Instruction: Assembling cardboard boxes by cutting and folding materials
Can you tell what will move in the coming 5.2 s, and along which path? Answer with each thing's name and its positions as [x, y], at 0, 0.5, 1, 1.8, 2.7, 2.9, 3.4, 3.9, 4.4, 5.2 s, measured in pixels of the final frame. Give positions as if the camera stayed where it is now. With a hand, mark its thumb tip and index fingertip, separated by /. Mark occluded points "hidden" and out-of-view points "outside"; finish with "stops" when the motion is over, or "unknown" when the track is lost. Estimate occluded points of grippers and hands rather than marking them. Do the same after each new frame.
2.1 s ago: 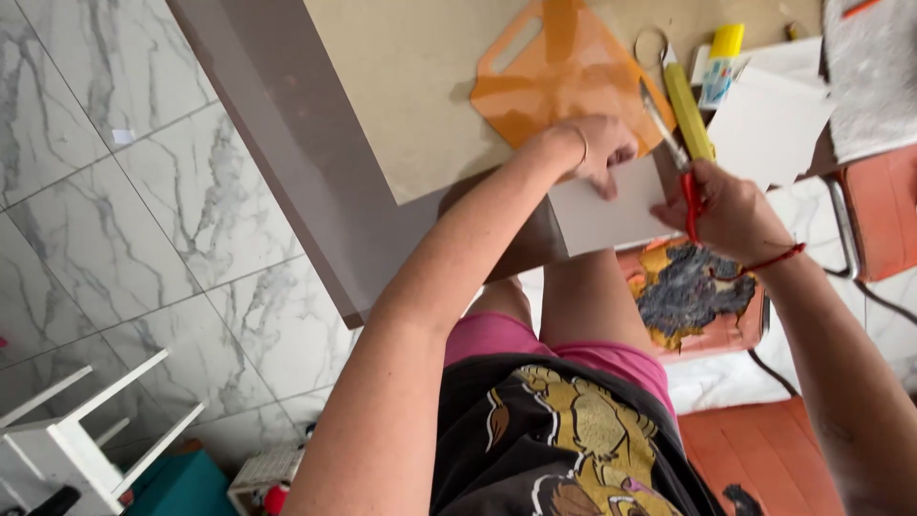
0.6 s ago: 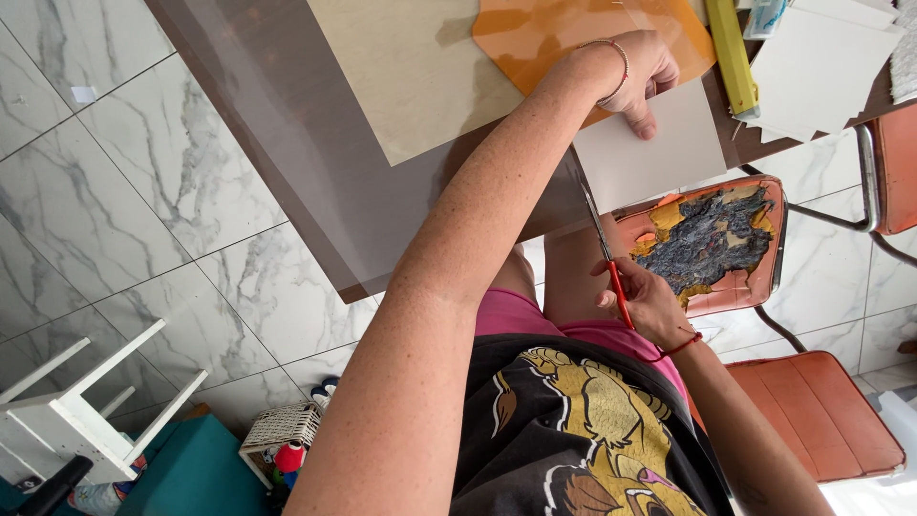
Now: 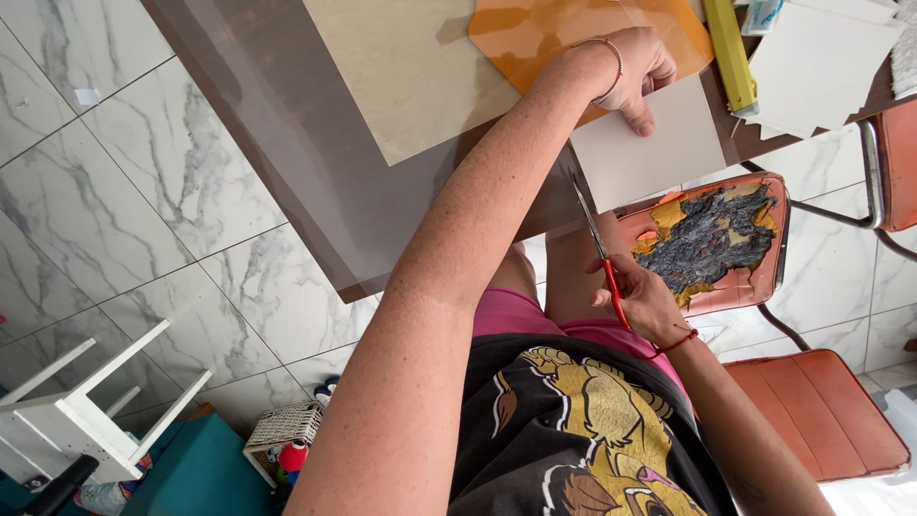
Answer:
red-handled scissors: [600, 244] [600, 247] [592, 234] [591, 217] [592, 215] [592, 216] [592, 216] [594, 216] stops
left hand: [643, 138]/[643, 101] [644, 137]/[645, 102] [644, 135]/[639, 94] [648, 135]/[639, 80] [649, 133]/[652, 104] [647, 134]/[652, 105] [646, 136]/[643, 94] [648, 135]/[649, 105] [653, 132]/[656, 102] [656, 127]/[663, 101]
right hand: [584, 296]/[591, 280] [583, 292]/[594, 282] [583, 271]/[585, 268] [580, 249]/[588, 261] [578, 243]/[581, 245] [581, 243]/[581, 248] [580, 243]/[582, 253] [578, 242]/[583, 250] [580, 247]/[585, 252] [584, 240]/[586, 242]

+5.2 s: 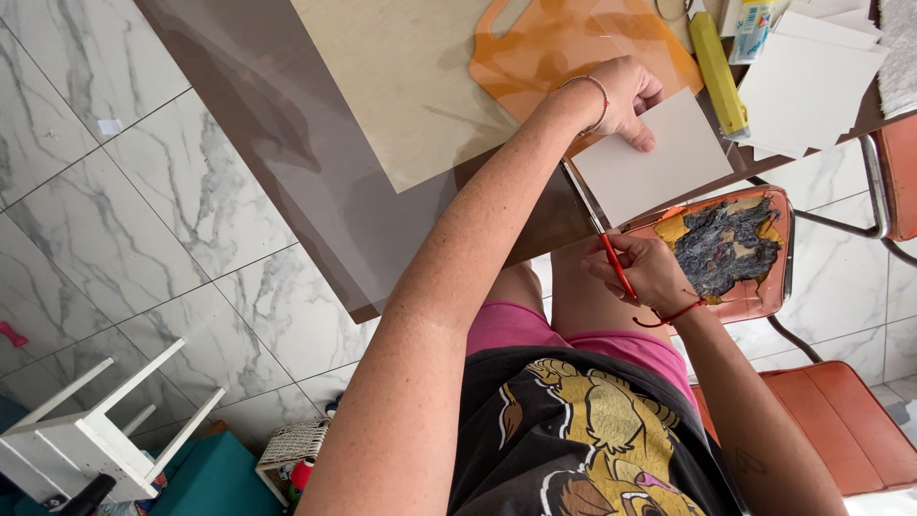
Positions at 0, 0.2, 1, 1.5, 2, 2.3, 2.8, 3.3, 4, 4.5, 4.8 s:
red-handled scissors: [599, 229] [597, 228] [597, 229] [693, 247] [627, 93] [626, 117] [637, 157] stops
white cardboard square: [651, 158] [651, 159] [651, 159] [624, 89] [584, 213] [560, 197] [694, 57] [726, 39] [874, 119] [485, 124] [485, 118]
white box blank with window: hidden hidden hidden hidden outside outside outside outside [528, 54] [488, 56] [456, 61]
left hand: [647, 154]/[653, 129] [645, 157]/[652, 129] [648, 154]/[649, 128] [603, 93]/[585, 65] [551, 246]/[515, 222] [531, 221]/[503, 208] [618, 15]/[549, 12] outside [461, 249]/[460, 242] [411, 220]/[409, 213] [424, 208]/[398, 173]
right hand: [582, 262]/[585, 264] [582, 262]/[584, 263] [581, 261]/[585, 261] [659, 296]/[668, 282] [620, 197]/[649, 126] [721, 154]/[648, 154] [770, 74]/[780, 47] [792, 48]/[804, 32] outside/[909, 182] [516, 164]/[529, 153] [517, 154]/[530, 144]

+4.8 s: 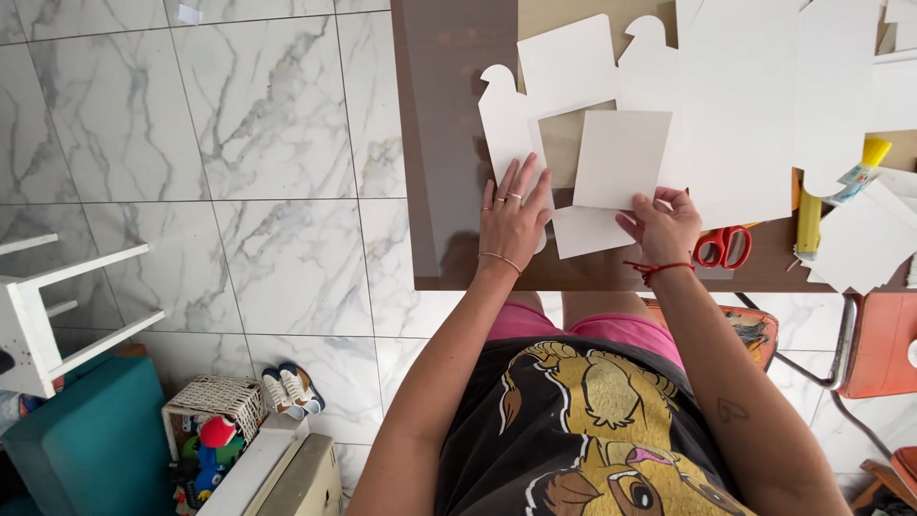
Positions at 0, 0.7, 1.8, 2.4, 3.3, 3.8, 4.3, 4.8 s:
white cardboard square: [622, 161] [628, 164] [779, 172] stops
right hand: [640, 198]/[653, 195] [645, 200]/[658, 198] [655, 189]/[650, 162] [649, 187]/[650, 159] [645, 188]/[650, 161] [636, 185]/[641, 161] [642, 188]/[639, 164] [716, 245]/[743, 232]

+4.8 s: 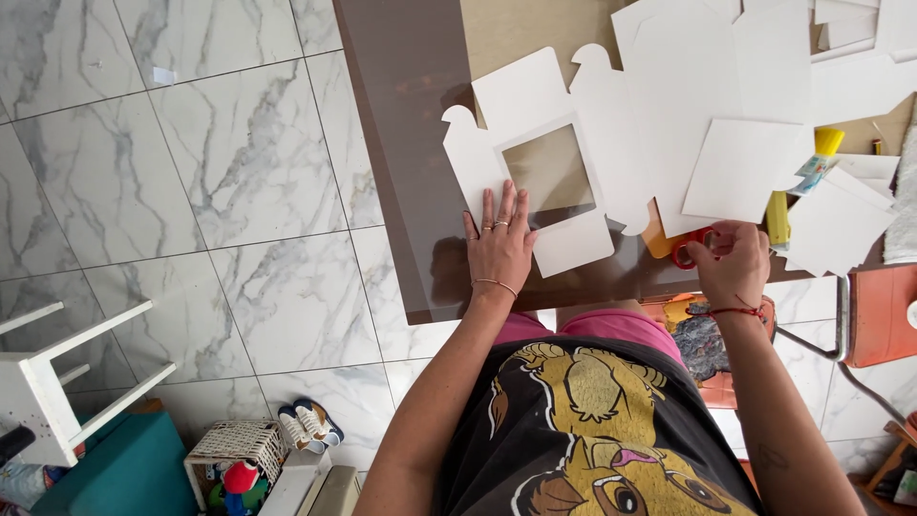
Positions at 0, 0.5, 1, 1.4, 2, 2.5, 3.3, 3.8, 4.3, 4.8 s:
red-handled scissors: [693, 247] [716, 249] [752, 313] [775, 311] [758, 295] [801, 301] [812, 305] [811, 299] outside outside
clear plastic sheet: [549, 176] [549, 176] [551, 178] [551, 177] [550, 178] [675, 188] [703, 206] [707, 202] [700, 256] [744, 243]
left hand: [534, 234]/[524, 192] [487, 211]/[491, 194] [545, 208]/[504, 188] [536, 212]/[515, 178] [533, 201]/[526, 184] [594, 190]/[583, 171] [636, 204]/[621, 188] [642, 201]/[625, 185] [679, 239]/[690, 200] [689, 269]/[681, 202]
right hand: [692, 248]/[716, 233] [706, 270]/[722, 245] [748, 348]/[761, 336] [760, 355]/[783, 333] [737, 337]/[756, 319] [832, 395]/[716, 329] [811, 401]/[711, 329] [800, 394]/[713, 325] [855, 308]/[856, 266] [820, 269]/[882, 273]

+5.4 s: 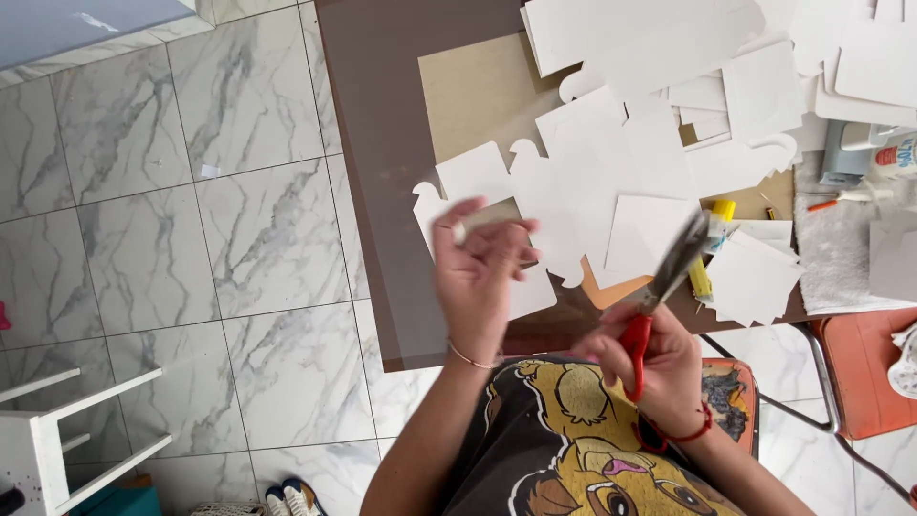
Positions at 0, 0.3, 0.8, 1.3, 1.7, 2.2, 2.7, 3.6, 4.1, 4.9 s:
red-handled scissors: [652, 298] [624, 323] [611, 313] [609, 312] [608, 313] [607, 310] [607, 305] [633, 285] [633, 281] [647, 266]
clear plastic sheet: [545, 229] [522, 222] [522, 219] [520, 217] [519, 217] [521, 217] [521, 221] [569, 232] [569, 233] [588, 237]
left hand: [513, 234]/[492, 210] [480, 203]/[439, 170] [492, 213]/[455, 185] [486, 213]/[454, 190] [486, 216]/[455, 193] [486, 218]/[459, 196] [488, 215]/[461, 193] [539, 236]/[522, 214] [544, 235]/[527, 213] [565, 251]/[548, 226]
right hand: [595, 341]/[603, 326] [630, 399]/[588, 355] [609, 390]/[580, 347] [600, 387]/[581, 344] [573, 374]/[582, 346] [577, 371]/[583, 344] [573, 368]/[584, 348] [597, 333]/[596, 321] [599, 323]/[596, 320] [607, 306]/[610, 298]

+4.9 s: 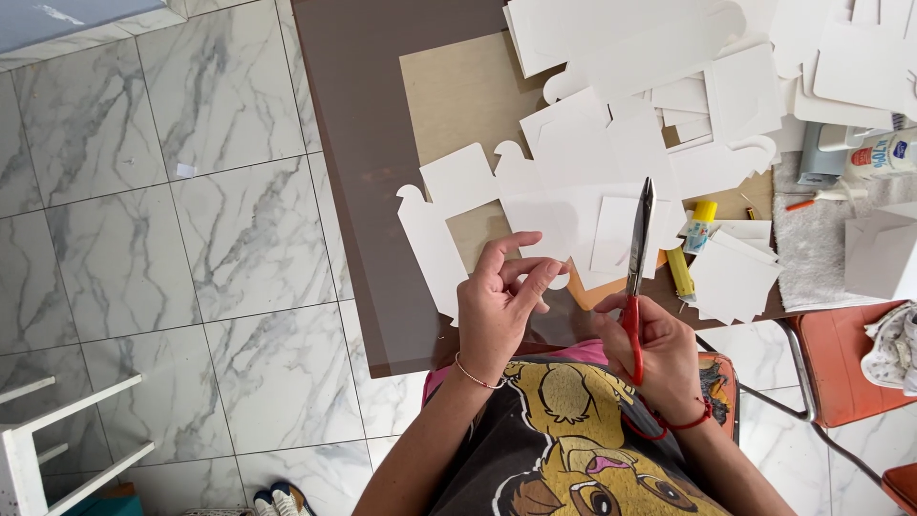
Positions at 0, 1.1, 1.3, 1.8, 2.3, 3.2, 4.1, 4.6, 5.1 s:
red-handled scissors: [635, 278] [535, 220] [530, 224] [535, 219] [550, 217] [522, 251] [502, 253] [495, 256] [566, 216]
clear plastic sheet: [576, 251] [454, 247] [459, 244] [457, 238] stops
left hand: [553, 266]/[536, 240] [452, 255]/[442, 243] [459, 267]/[447, 251] [463, 260]/[446, 250] [463, 259]/[444, 250] [463, 258]/[445, 250] [443, 266]/[411, 249] [437, 271]/[409, 240] [426, 277]/[397, 252]
right hand: [595, 318]/[598, 309] [512, 256]/[526, 245] [510, 258]/[526, 245] [512, 252]/[530, 239] [526, 251]/[544, 239] [513, 275]/[534, 262] [501, 274]/[517, 260] [500, 273]/[514, 259] [579, 251]/[580, 238]

